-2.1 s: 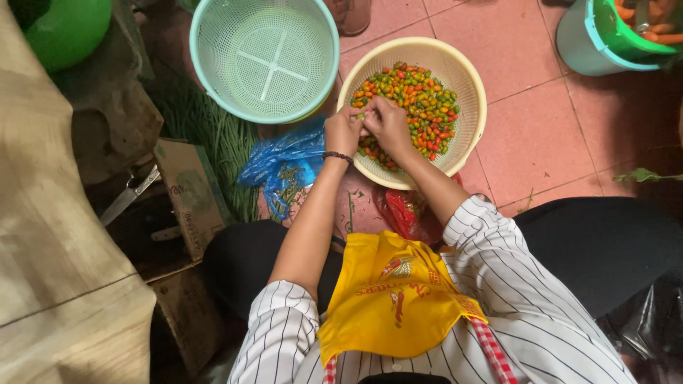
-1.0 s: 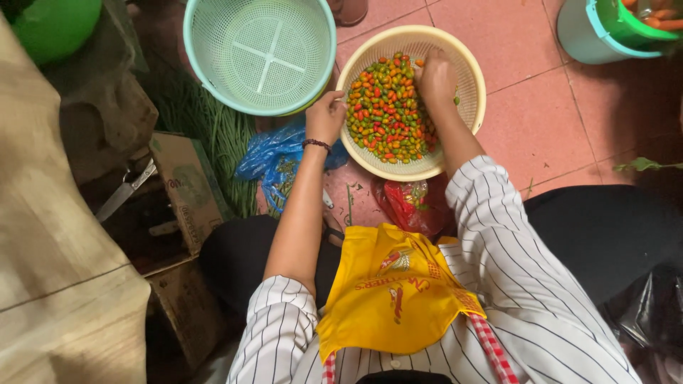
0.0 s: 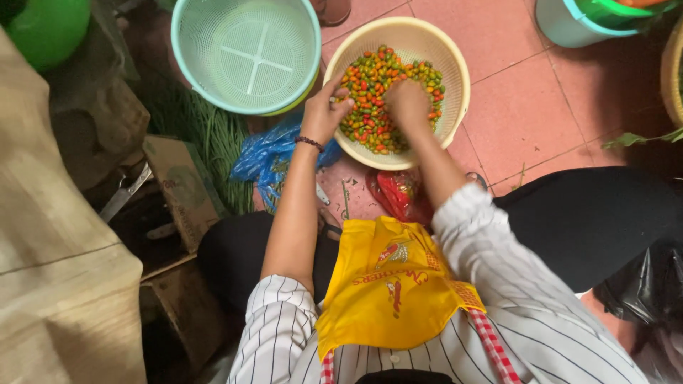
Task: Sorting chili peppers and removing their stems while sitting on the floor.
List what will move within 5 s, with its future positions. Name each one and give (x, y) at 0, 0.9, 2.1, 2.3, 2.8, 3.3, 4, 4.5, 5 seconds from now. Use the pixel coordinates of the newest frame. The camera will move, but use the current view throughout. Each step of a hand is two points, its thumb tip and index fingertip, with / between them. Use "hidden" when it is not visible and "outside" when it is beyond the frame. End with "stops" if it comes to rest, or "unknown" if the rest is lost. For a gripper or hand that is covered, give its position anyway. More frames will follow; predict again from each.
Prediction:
left hand: (350, 102)/(342, 75) (336, 102)/(332, 91) (333, 123)/(319, 110) (334, 123)/(319, 111) (334, 124)/(320, 110) (334, 124)/(320, 110) (310, 95)/(313, 94) (310, 97)/(308, 95) (318, 99)/(316, 94)
right hand: (396, 87)/(399, 97) (371, 87)/(371, 86) (402, 81)/(401, 76) (361, 126)/(362, 125) (383, 90)/(385, 88) (388, 94)/(389, 92) (332, 154)/(317, 148) (413, 63)/(419, 60) (425, 74)/(428, 67)

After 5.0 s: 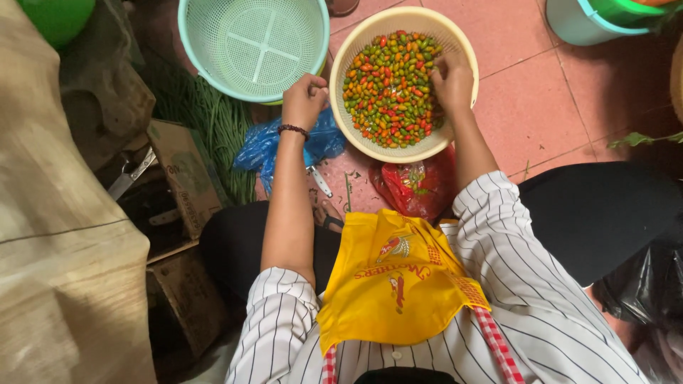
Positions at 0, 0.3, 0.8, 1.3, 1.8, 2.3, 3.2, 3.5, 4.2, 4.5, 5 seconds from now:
left hand: (326, 90)/(324, 85) (331, 92)/(328, 88) (333, 93)/(330, 89) (342, 110)/(331, 93) (338, 110)/(329, 95) (339, 112)/(330, 100) (337, 111)/(330, 95) stops
right hand: (436, 69)/(440, 62) (443, 73)/(446, 72) (426, 70)/(437, 64) (412, 88)/(423, 84) (385, 107)/(385, 103) (388, 92)/(387, 91) (387, 96)/(387, 97) (382, 97)/(383, 99) (391, 87)/(388, 82) (410, 78)/(406, 74) (419, 71)/(418, 75)

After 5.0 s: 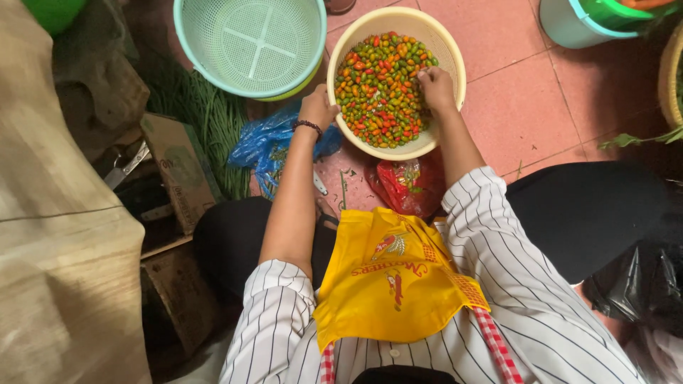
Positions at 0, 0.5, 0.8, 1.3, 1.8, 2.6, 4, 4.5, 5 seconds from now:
left hand: (338, 108)/(331, 91) (313, 91)/(304, 80) (339, 109)/(330, 97) (342, 109)/(336, 98) (339, 113)/(333, 104) stops
right hand: (419, 72)/(418, 76) (332, 147)/(323, 135) (393, 103)/(410, 86) (383, 61)/(358, 73) (427, 67)/(433, 62) (377, 126)/(383, 118) (365, 72)/(362, 63) (341, 113)/(356, 97) (409, 37)/(413, 33)

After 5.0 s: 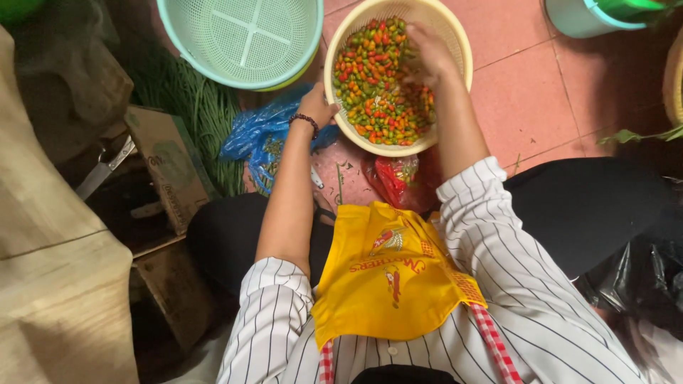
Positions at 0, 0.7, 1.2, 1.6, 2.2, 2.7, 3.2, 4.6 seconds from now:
left hand: (338, 106)/(331, 91) (340, 108)/(332, 86) (339, 106)/(330, 80) (337, 90)/(324, 67) (337, 74)/(335, 69) (331, 78)/(333, 78) (302, 110)/(296, 111) (346, 84)/(344, 80)
right hand: (410, 25)/(414, 21) (351, 112)/(348, 97) (406, 84)/(400, 77) (397, 72)/(399, 72) (358, 77)/(363, 76) (372, 76)/(374, 77) (355, 65)/(354, 53) (347, 131)/(344, 129)

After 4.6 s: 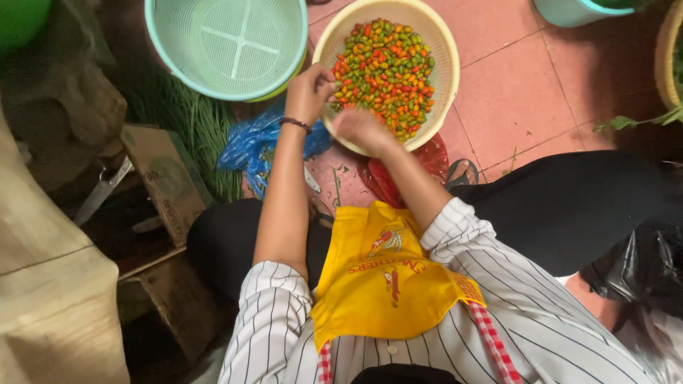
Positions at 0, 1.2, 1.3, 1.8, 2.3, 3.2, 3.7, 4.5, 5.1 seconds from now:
left hand: (334, 85)/(331, 80) (321, 95)/(318, 88) stops
right hand: (339, 131)/(335, 129) (407, 24)/(417, 20) (417, 51)/(430, 42) (362, 81)/(350, 93) (403, 32)/(358, 39) (366, 59)/(376, 47) (351, 75)/(350, 65) (360, 87)/(363, 82) (370, 82)/(372, 80)

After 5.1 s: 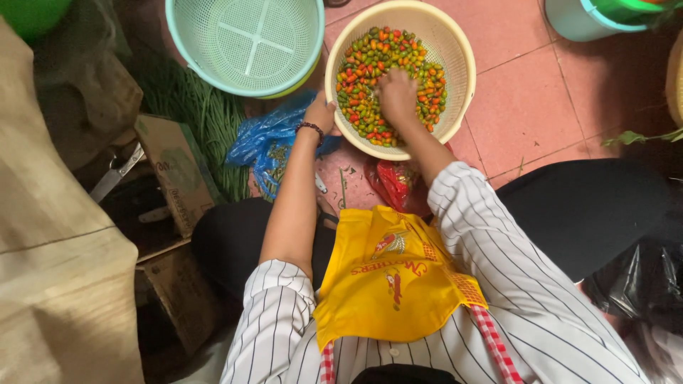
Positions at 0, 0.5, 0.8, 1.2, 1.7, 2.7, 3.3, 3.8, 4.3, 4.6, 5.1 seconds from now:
left hand: (333, 101)/(332, 92) (299, 102)/(297, 99) (296, 93)/(293, 94) (299, 89)/(295, 91) (308, 92)/(301, 92) (313, 94)/(307, 92) (364, 106)/(364, 94) (338, 89)/(341, 88) (352, 101)/(348, 82) (350, 98)/(353, 94) (335, 115)/(319, 98)
right hand: (379, 88)/(381, 86) (361, 93)/(358, 86) (370, 83)/(375, 85) (365, 80)/(371, 82) (376, 97)/(376, 96) (431, 88)/(431, 88) (369, 101)/(368, 100) (393, 119)/(381, 109) (432, 85)/(432, 83) (358, 106)/(355, 97) (350, 126)/(348, 118)

